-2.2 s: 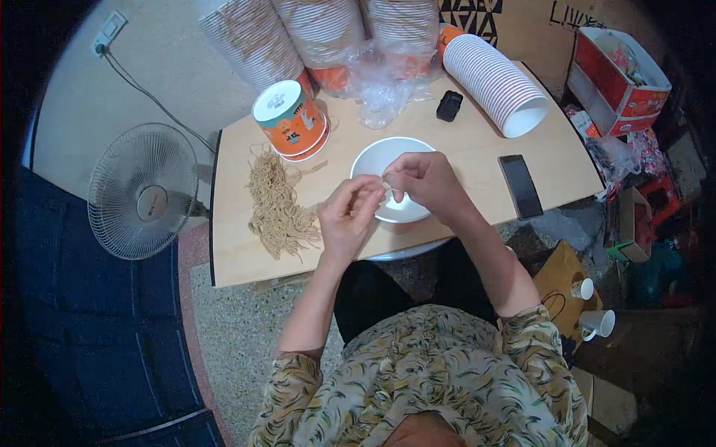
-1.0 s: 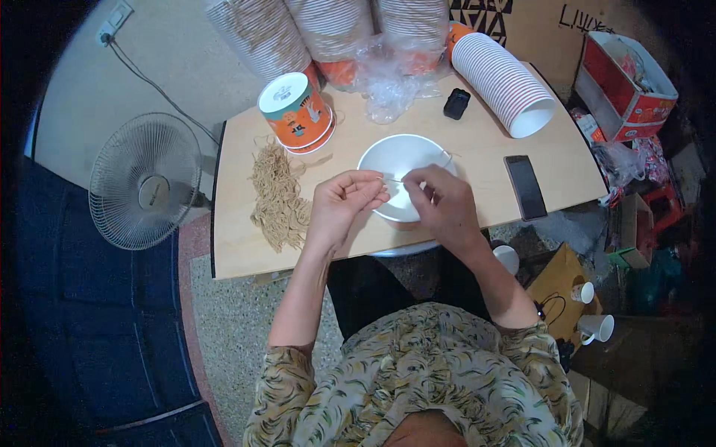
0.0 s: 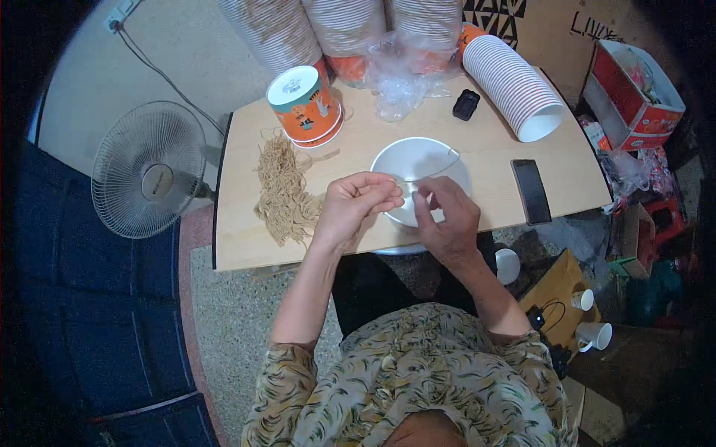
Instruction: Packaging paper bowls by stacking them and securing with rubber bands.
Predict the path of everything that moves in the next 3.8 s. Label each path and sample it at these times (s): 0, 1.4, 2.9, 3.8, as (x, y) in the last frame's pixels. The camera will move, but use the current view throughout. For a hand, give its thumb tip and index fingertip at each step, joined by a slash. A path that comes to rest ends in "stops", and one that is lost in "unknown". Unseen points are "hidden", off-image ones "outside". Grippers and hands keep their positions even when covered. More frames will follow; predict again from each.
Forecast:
tan handle string: (412, 182) (404, 189) (406, 196) (410, 191)
left hand: (388, 184)/(393, 180) (396, 193)/(398, 186) (400, 201)/(401, 194) (402, 199)/(402, 185)

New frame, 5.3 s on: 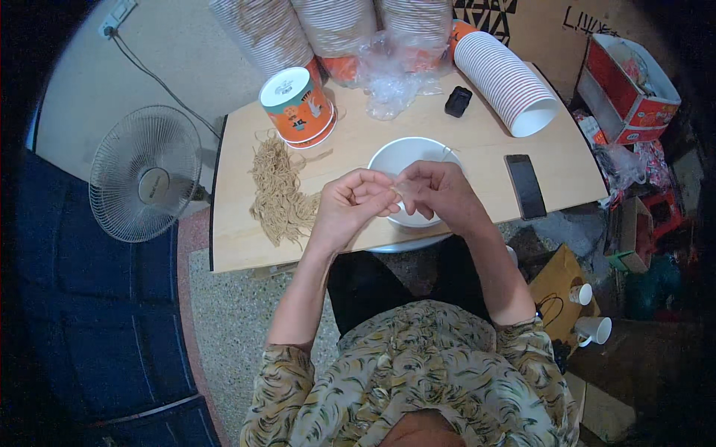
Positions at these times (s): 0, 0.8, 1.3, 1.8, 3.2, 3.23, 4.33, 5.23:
orange printed paper bowl: (416, 178) (416, 178) (416, 178) (416, 178) (410, 197) (410, 197) (411, 180) (289, 88)
tan handle string: (397, 187) (397, 192) (400, 193) (398, 191) (396, 191) (397, 191) (435, 199) (267, 124)
left hand: (390, 195)/(389, 184) (391, 197)/(389, 190) (389, 196)/(388, 191) (389, 195)/(388, 190) (384, 207)/(388, 174) (384, 207)/(388, 174) (393, 226)/(394, 214) (262, 108)/(264, 107)
right hand: (401, 184)/(398, 187) (402, 192)/(398, 189) (406, 184)/(403, 187) (398, 189)/(395, 188) (408, 176)/(406, 178) (408, 176)/(406, 178) (489, 167)/(484, 171) (468, 190)/(462, 190)

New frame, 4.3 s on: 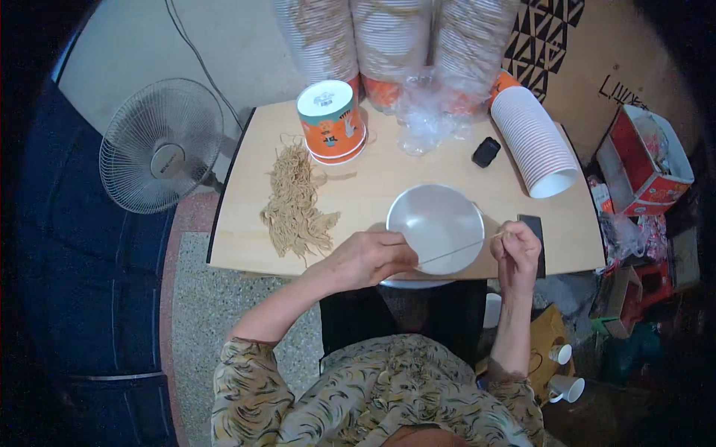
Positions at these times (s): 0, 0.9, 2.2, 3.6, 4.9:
orange printed paper bowl: (435, 229) (328, 100) (360, 111) (463, 188) (474, 161)
orange printed paper bowl: (340, 131) (340, 131) (340, 131) (340, 131) (292, 84)
tan handle string: (453, 251) (298, 130) hidden hidden hidden
left hand: (408, 269)/(412, 258) (296, 113)/(298, 113) (352, 122)/(320, 85) (446, 213)/(462, 168) (246, 78)/(269, 79)
right hand: (509, 231)/(503, 234) (479, 242)/(473, 242) (474, 242)/(468, 241) (478, 217)/(497, 199) (504, 281)/(527, 257)

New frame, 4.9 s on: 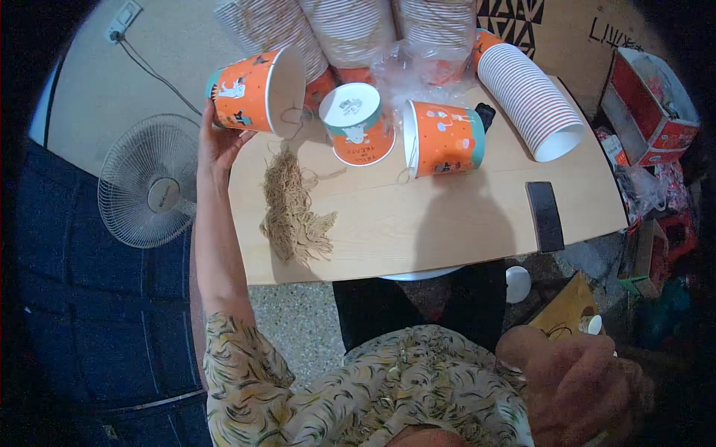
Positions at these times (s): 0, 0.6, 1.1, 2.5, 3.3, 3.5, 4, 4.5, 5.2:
orange printed paper bowl: (444, 139) (441, 165) (428, 152) (377, 140) (377, 140) (377, 140) (377, 140) (377, 140) (439, 125)
orange printed paper bowl: (256, 94) (299, 64) (285, 74) (298, 48) (342, 111) (350, 120) (332, 128) (340, 145) (331, 136)
left hand: (208, 102)/(234, 95) (283, 60)/(246, 54) (241, 65)/(237, 70) (303, 143)/(304, 113) (297, 113)/(305, 109) (304, 119)/(312, 115) (283, 120)/(276, 103) (326, 150)/(330, 139) (345, 131)/(340, 110)
right hand: (501, 277)/(525, 246) (467, 181)/(473, 164) (361, 133)/(362, 106) (367, 74)/(365, 54) (371, 136)/(385, 98) (382, 149)/(388, 117) (365, 118)/(367, 92) (371, 159)/(363, 131) (482, 151)/(475, 157)

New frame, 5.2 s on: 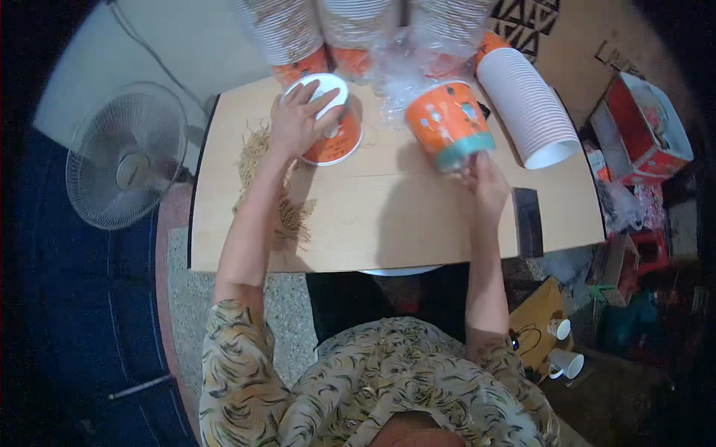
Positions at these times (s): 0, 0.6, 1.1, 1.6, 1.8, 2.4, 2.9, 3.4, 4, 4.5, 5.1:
orange printed paper bowl: (450, 125) (466, 128) (483, 203) (463, 193) (442, 198) (326, 78) (305, 94) (313, 103) (316, 116) (309, 95) (316, 97)
orange printed paper bowl: (322, 117) (320, 121) (320, 121) (320, 121) (320, 121) (320, 121) (320, 121) (320, 121) (320, 161) hidden hidden
tan handle string: hidden hidden hidden (470, 220) (429, 180) (285, 67) (281, 103) hidden hidden hidden hidden
left hand: (338, 114)/(336, 91) (428, 108)/(416, 97) (456, 245)/(458, 234) (422, 245)/(431, 220) (416, 239)/(428, 212) (267, 51)/(280, 52) (282, 88)/(285, 94) (281, 89)/(291, 89) (292, 88)/(304, 87) (321, 109)/(323, 89) (547, 142)/(554, 132)
right hand: (479, 153)/(470, 158) (464, 160)/(485, 145) (529, 234)/(512, 188) (526, 229)/(508, 181) (524, 217)/(509, 178) (349, 37)/(369, 21) (301, 82)/(335, 52) (332, 67)/(343, 56) (327, 103)/(339, 76) (436, 169)/(431, 172) (555, 139)/(548, 142)

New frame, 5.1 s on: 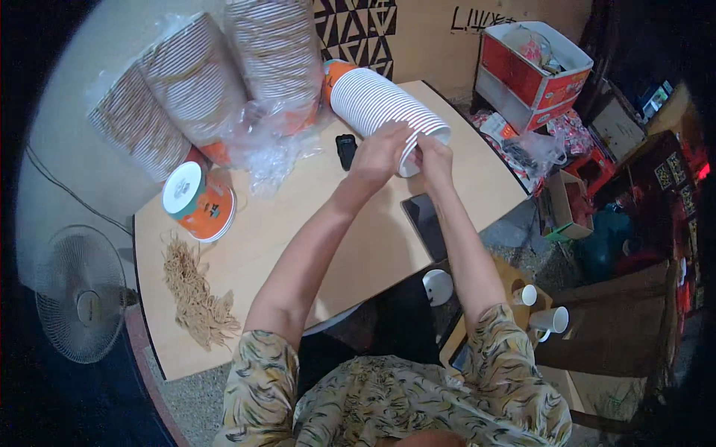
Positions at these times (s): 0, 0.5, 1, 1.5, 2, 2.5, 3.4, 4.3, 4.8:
orange printed paper bowl: (425, 151) (428, 152) (363, 176) (285, 198) stops
tan handle string: hidden hidden hidden hidden hidden hidden hidden (228, 340) (253, 327)
left hand: (405, 145)/(409, 131) (405, 149)/(411, 130) (328, 287)/(328, 273) (313, 305)/(304, 286) (309, 306)/(303, 287) (317, 303)/(307, 286) (236, 340)/(234, 337) (217, 342)/(219, 341) (290, 355)/(293, 353)
right hand: (419, 134)/(412, 141) (426, 158)/(422, 165) (368, 231)/(364, 216) (305, 270)/(300, 257) (340, 261)/(342, 243) (350, 261)/(348, 241) (354, 258)/(347, 242) (355, 256)/(349, 239) (297, 347)/(279, 345)

